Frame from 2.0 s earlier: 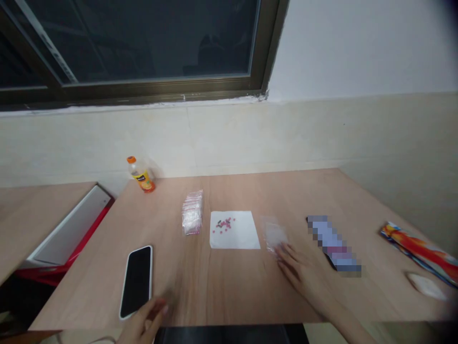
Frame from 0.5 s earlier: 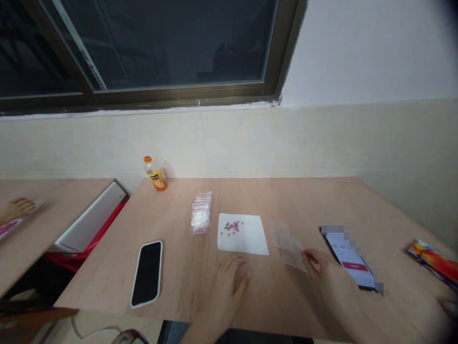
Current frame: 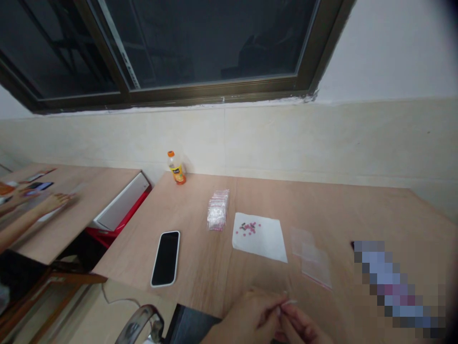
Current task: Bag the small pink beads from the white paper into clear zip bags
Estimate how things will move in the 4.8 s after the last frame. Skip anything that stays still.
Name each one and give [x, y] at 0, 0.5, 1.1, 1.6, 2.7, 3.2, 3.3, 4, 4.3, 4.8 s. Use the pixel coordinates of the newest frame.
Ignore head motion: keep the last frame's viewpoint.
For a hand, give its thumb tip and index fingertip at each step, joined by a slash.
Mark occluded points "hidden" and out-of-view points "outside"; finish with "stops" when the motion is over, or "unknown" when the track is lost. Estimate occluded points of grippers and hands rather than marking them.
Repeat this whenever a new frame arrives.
clear zip bag: [285, 302] [273, 302] [266, 292] [256, 289] [246, 248] [230, 238] [230, 238] [240, 232] stops
left hand: [285, 315]/[297, 303] [268, 301]/[274, 300] [264, 305]/[267, 306] [244, 283]/[248, 287] [245, 258]/[254, 238] [234, 243]/[233, 224] [234, 245]/[233, 224] [244, 238]/[241, 219] [241, 236]/[237, 217] [245, 238]/[241, 218]

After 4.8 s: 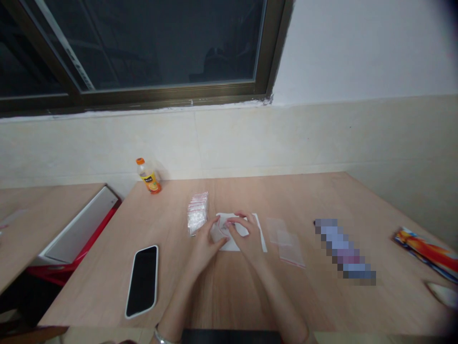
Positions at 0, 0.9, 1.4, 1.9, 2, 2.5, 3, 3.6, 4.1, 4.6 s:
clear zip bag: [220, 230] [210, 229] [217, 227] [213, 226] [214, 227] [218, 228] [216, 228] [212, 226] [211, 230] [211, 231]
white paper sheet: [240, 230] [240, 230] [240, 230] [240, 230] [240, 230] [240, 230] [240, 230] [238, 235] [238, 245] [237, 247]
left hand: [225, 237]/[220, 218] [219, 232]/[213, 216] [221, 233]/[215, 215] [221, 233]/[215, 217] [221, 233]/[215, 217] [222, 236]/[218, 218] [220, 234]/[216, 217] [218, 234]/[213, 217] [217, 236]/[212, 219] [215, 238]/[212, 219]
right hand: [229, 223]/[228, 221] [232, 219]/[231, 219] [232, 218]/[229, 217] [233, 227]/[234, 227] [235, 227]/[235, 226] [235, 219]/[234, 218] [229, 242]/[224, 234] [230, 251]/[221, 250] [226, 257]/[219, 256] [219, 245]/[216, 248]

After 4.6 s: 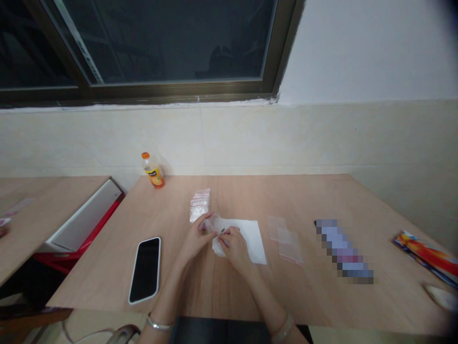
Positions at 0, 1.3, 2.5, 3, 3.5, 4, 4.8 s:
left hand: [216, 232]/[214, 213] [220, 229]/[217, 213] [222, 232]/[217, 215] [221, 232]/[216, 215] [221, 234]/[220, 218] stops
right hand: [220, 239]/[217, 242] [236, 230]/[233, 230] [237, 229]/[235, 231] [233, 234]/[231, 234] [232, 223]/[231, 221] [225, 224]/[223, 222] [237, 229]/[236, 229]

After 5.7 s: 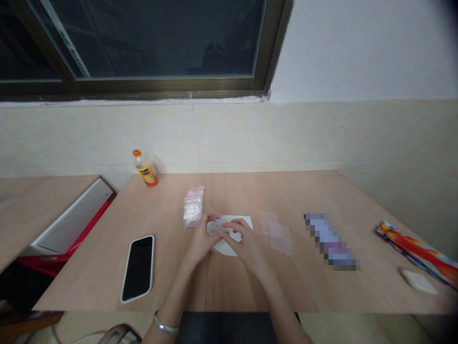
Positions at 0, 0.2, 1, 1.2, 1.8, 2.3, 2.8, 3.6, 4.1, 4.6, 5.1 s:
clear zip bag: [215, 227] [217, 229] [216, 233] [215, 232] [196, 223] [192, 217] stops
clear zip bag: [282, 240] [282, 240] [282, 240] [282, 240] [282, 240] [282, 240] [280, 240] [229, 234] [225, 242] [221, 241] [211, 239]
left hand: [225, 232]/[218, 219] [226, 233]/[217, 223] [217, 225]/[218, 226] [218, 225]/[220, 228] [194, 217]/[199, 218] [187, 205]/[188, 204] [209, 218]/[206, 209] [230, 244]/[233, 244] [225, 245]/[227, 250] [225, 255]/[227, 229] [217, 247]/[209, 224]
right hand: [224, 231]/[221, 227] [228, 229]/[224, 230] [223, 225]/[222, 226] [220, 225]/[219, 228] [202, 216]/[196, 218] [223, 214]/[218, 205] [278, 252]/[275, 248] [232, 242]/[233, 239] [234, 244]/[228, 241] [226, 249]/[226, 241] [224, 234]/[221, 232]

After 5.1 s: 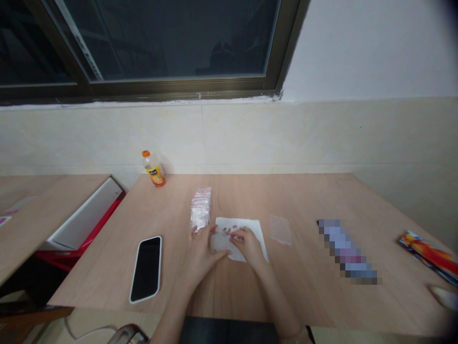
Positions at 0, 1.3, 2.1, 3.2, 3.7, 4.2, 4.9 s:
right hand: [232, 237]/[229, 236] [236, 229]/[235, 230] [234, 238]/[232, 236] [233, 228]/[229, 224] [229, 235]/[225, 233] [232, 228]/[230, 227] [230, 233]/[228, 234]

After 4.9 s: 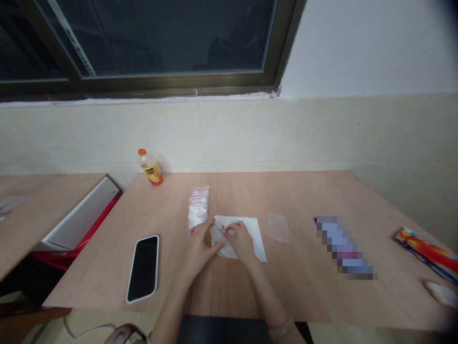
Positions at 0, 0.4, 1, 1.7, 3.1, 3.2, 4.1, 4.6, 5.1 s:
clear zip bag: [218, 235] [218, 235] [219, 234] [218, 236] [218, 237] [218, 236] [240, 251] [257, 267] [236, 254]
left hand: [222, 243]/[215, 221] [222, 243]/[215, 220] [222, 242]/[216, 221] [221, 245]/[216, 222] [219, 245]/[214, 223] [221, 244]/[215, 223] [229, 237]/[227, 240] [248, 254]/[246, 253] [236, 243]/[236, 249]
right hand: [227, 231]/[226, 232] [230, 232]/[226, 232] [228, 223]/[225, 221] [230, 230]/[225, 230] [225, 228]/[223, 229] [228, 224]/[227, 226] [249, 239]/[245, 232] [266, 254]/[260, 253] [240, 242]/[233, 243]

